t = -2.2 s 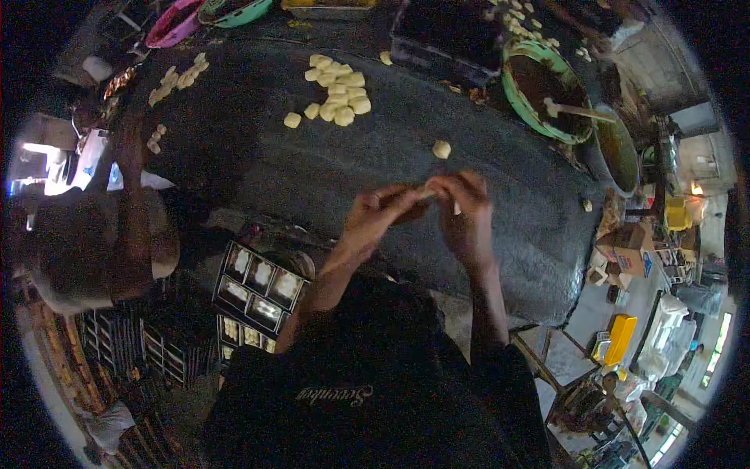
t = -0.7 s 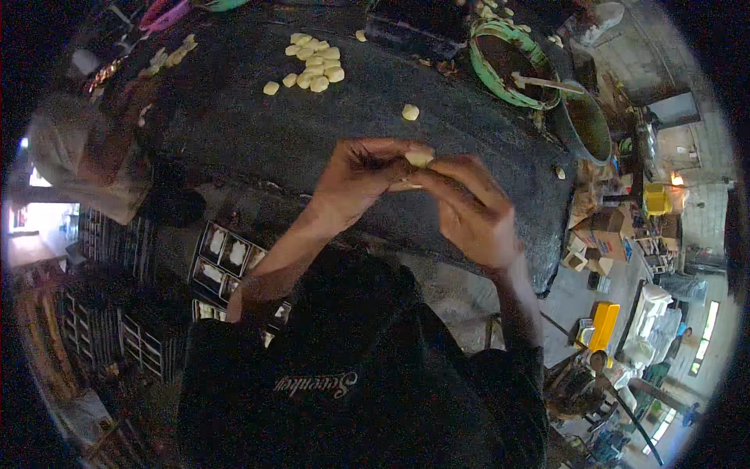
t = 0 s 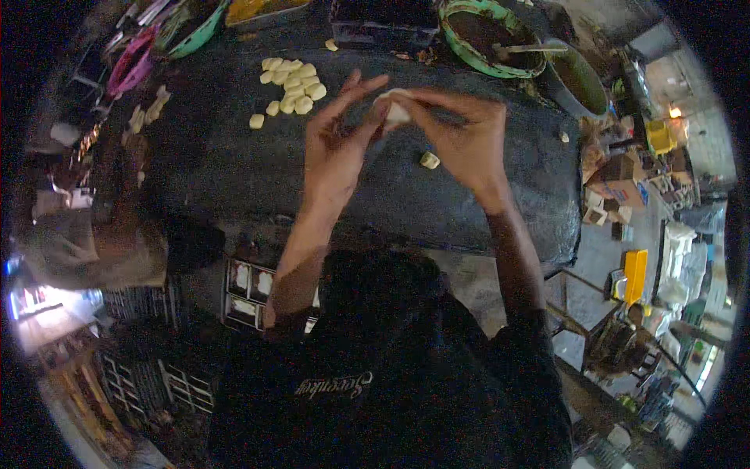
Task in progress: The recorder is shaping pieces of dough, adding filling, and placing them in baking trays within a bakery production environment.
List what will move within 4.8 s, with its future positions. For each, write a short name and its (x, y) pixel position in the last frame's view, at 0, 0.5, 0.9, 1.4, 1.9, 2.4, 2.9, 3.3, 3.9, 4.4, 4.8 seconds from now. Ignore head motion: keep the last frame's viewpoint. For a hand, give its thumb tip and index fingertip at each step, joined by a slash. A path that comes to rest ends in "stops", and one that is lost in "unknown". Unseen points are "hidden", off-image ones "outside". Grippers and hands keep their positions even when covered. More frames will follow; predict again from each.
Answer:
small filled dough ball: (397, 108) (375, 118) (390, 173) stops
round pale dough ball: (404, 113) (404, 113) (404, 113) (406, 111) (446, 189) (441, 165) (487, 41) (501, 47) (448, 165) (445, 209) (395, 136)
left hand: (392, 111)/(391, 96) (365, 94)/(366, 92) (340, 80)/(346, 71) (325, 141)/(327, 133) (434, 195)/(426, 183) (466, 169)/(465, 149) (361, 73)/(353, 52) (346, 95)/(349, 88) (412, 168)/(422, 169) (441, 203)/(442, 190) (367, 114)/(365, 107)
right hand: (408, 106)/(405, 94) (368, 111)/(374, 99) (400, 195)/(412, 185) (408, 120)/(406, 108) (453, 196)/(450, 181) (455, 171)/(445, 158) (495, 59)/(493, 44) (499, 53)/(494, 53) (469, 162)/(462, 160) (466, 208)/(455, 186) (398, 144)/(391, 132)

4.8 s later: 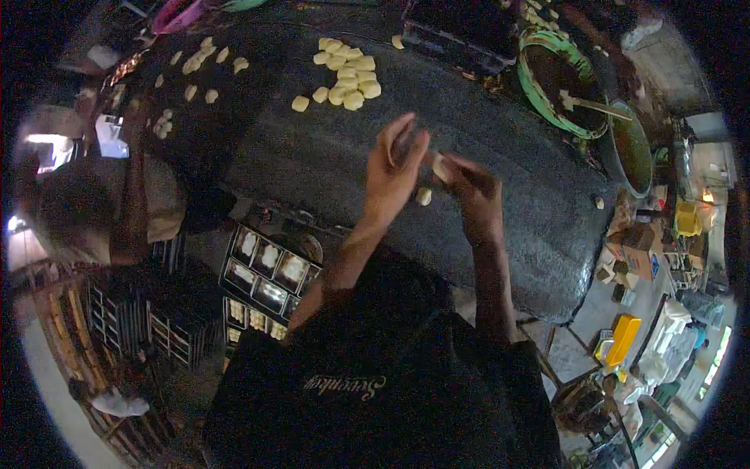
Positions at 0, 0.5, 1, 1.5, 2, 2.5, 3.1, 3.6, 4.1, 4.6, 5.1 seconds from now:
round pale dough ball: (442, 168) (400, 98) (421, 160) (497, 243) (483, 243) (411, 140) (411, 99) (428, 151) stops
soft pale dough piece: (353, 101) (353, 101) (353, 101) (353, 101) (353, 101) (353, 101) (353, 101) (353, 101) (329, 95) (416, 235) (425, 285)
dough scrap with a thin tail: hidden hidden hidden hidden hidden hidden hidden hidden hidden (403, 201) (421, 181)
left hand: (422, 142)/(421, 132) (396, 100)/(405, 102) (416, 158)/(431, 148) (495, 270)/(501, 249) (466, 251)/(468, 234) (400, 148)/(401, 137) (402, 83)/(405, 76) (327, 64)/(328, 57) (262, 134)/(262, 128) (390, 184)/(395, 187) (334, 141)/(321, 141)
right hand: (444, 179)/(440, 162) (425, 156)/(416, 127) (445, 183)/(426, 170) (508, 244)/(514, 230) (492, 251)/(493, 229) (427, 150)/(430, 131) (408, 87)/(419, 80) (418, 176)/(430, 162) (328, 106)/(325, 85) (422, 261)/(421, 228) (442, 301)/(447, 264)

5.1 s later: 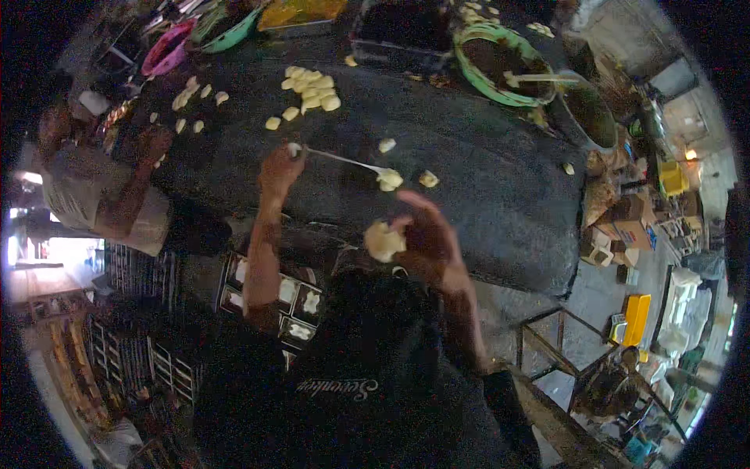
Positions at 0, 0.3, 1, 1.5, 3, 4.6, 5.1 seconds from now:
small filled dough ball: (388, 185) (388, 185) (388, 185) (388, 185) (487, 133) (557, 154) (557, 154)
round pale dough ball: (387, 145) (387, 145) (387, 145) (387, 145) (488, 127) (555, 148) (555, 148)
soft pale dough piece: (384, 240) (451, 188) (433, 179) (368, 189) (432, 186) (463, 216) (413, 126)
dough scrap with a thin tail: (388, 177) (394, 180) (378, 166) (318, 163) stops
left hand: (304, 148)/(294, 152) (311, 181)/(296, 169) (363, 179)/(359, 162) (273, 185)/(265, 167) (333, 147)/(335, 142) (459, 226)/(450, 213) (440, 111)/(436, 99)
right hand: (403, 254)/(400, 216) (438, 190)/(449, 171) (429, 156)/(428, 159) (364, 187)/(365, 175) (479, 137)/(480, 134) (469, 236)/(470, 211) (427, 106)/(416, 102)

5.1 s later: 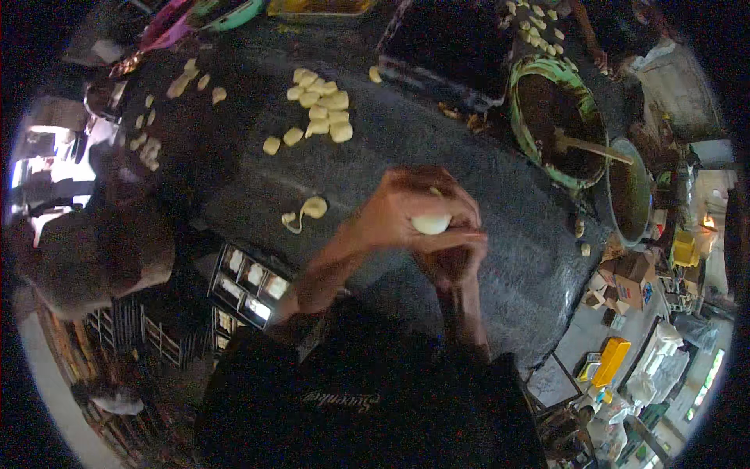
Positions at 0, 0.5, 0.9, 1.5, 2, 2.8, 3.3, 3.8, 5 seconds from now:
soft pale dough piece: (430, 219) (457, 40) (489, 64) (459, 283) (440, 345) (333, 194) (329, 200) (398, 317) (398, 250)
left hand: (466, 238)/(467, 216) (373, 81)/(365, 57) (346, 130)/(347, 117) (429, 299)/(432, 287) (438, 354)/(444, 340) (325, 201)/(331, 205) (300, 219)/(315, 200) (385, 331)/(395, 320) (369, 261)/(378, 239)
right hand: (453, 208)/(443, 181) (460, 34)/(459, 45) (506, 53)/(488, 57) (483, 294)/(477, 286) (462, 355)/(456, 354) (339, 229)/(342, 200) (342, 250)/(313, 240) (419, 335)/(396, 333) (386, 246)/(387, 216)

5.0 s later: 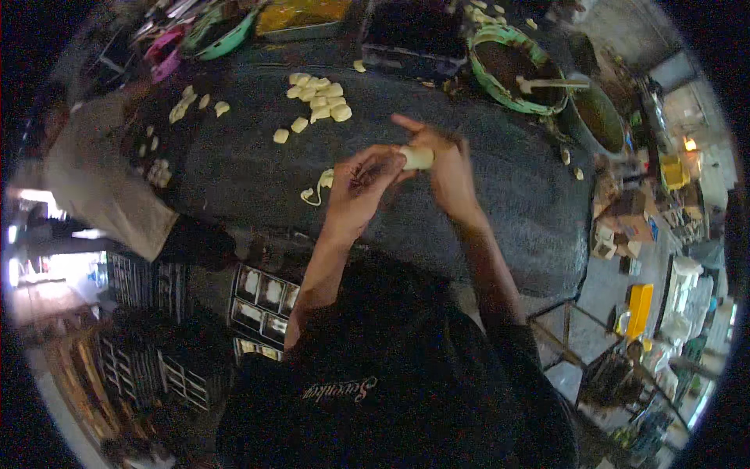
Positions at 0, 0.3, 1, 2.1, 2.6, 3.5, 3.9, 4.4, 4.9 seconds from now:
filling-stained dough ball: hidden hidden (443, 191) (494, 161) stops
soft pale dough piece: (416, 157) (407, 143) (417, 198) (405, 189) (449, 219) (441, 206) stops
plump pale dough piece: (341, 113) (341, 113) (341, 113) (341, 113) (341, 113) (439, 247) (540, 302) (551, 254) (472, 136)
squarish dough scrap: hidden hidden hidden hidden hidden (422, 217) (403, 210) stops
left hand: (397, 157)/(399, 145) (394, 132)/(395, 126) (323, 139)/(331, 141) (415, 199)/(412, 180) (450, 223)/(448, 202) (435, 222)/(431, 227) (347, 170)/(346, 169) (574, 269)/(576, 251) (496, 152)/(502, 141)
right hand: (406, 148)/(401, 127) (399, 141)/(410, 120) (446, 205)/(451, 193) (526, 225)/(527, 215) (380, 134)/(381, 123) (447, 264)/(450, 249) (548, 318)/(546, 289) (534, 248)/(531, 226) (490, 160)/(474, 147)

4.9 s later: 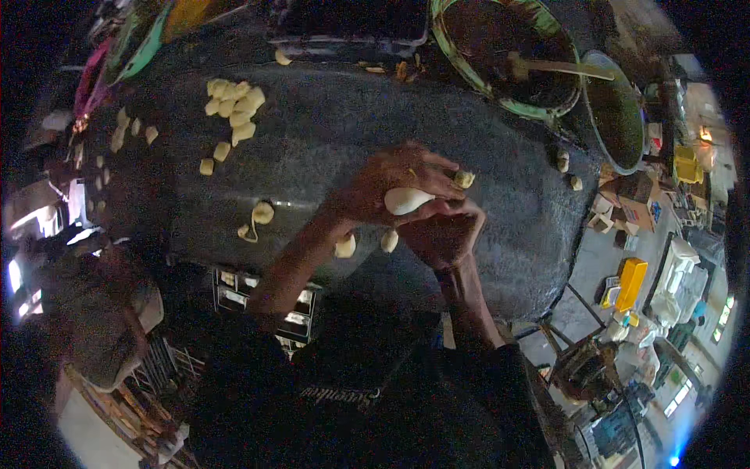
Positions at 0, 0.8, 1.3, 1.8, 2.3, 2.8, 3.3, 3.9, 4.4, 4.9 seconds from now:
plump pale dough piece: (407, 200) (510, 87) (480, 266) (498, 334) (446, 277) (390, 176) (450, 254) (519, 376) (469, 290) (420, 224)
left hand: (443, 220)/(455, 203) (342, 214)/(346, 200) (454, 264)/(464, 258) (468, 329)/(483, 315) (437, 286)/(426, 262) (395, 177)/(401, 174) (449, 259)/(460, 244) (508, 410)/(530, 391) (464, 348)/(464, 324) (401, 224)/(388, 213)
right hand: (443, 209)/(426, 181) (519, 85)/(515, 82) (517, 264)/(472, 262) (505, 343)/(508, 341) (465, 281)/(472, 251) (417, 204)/(414, 187) (475, 293)/(449, 289) (532, 393)/(532, 399) (474, 321)/(475, 309) (427, 237)/(435, 218)

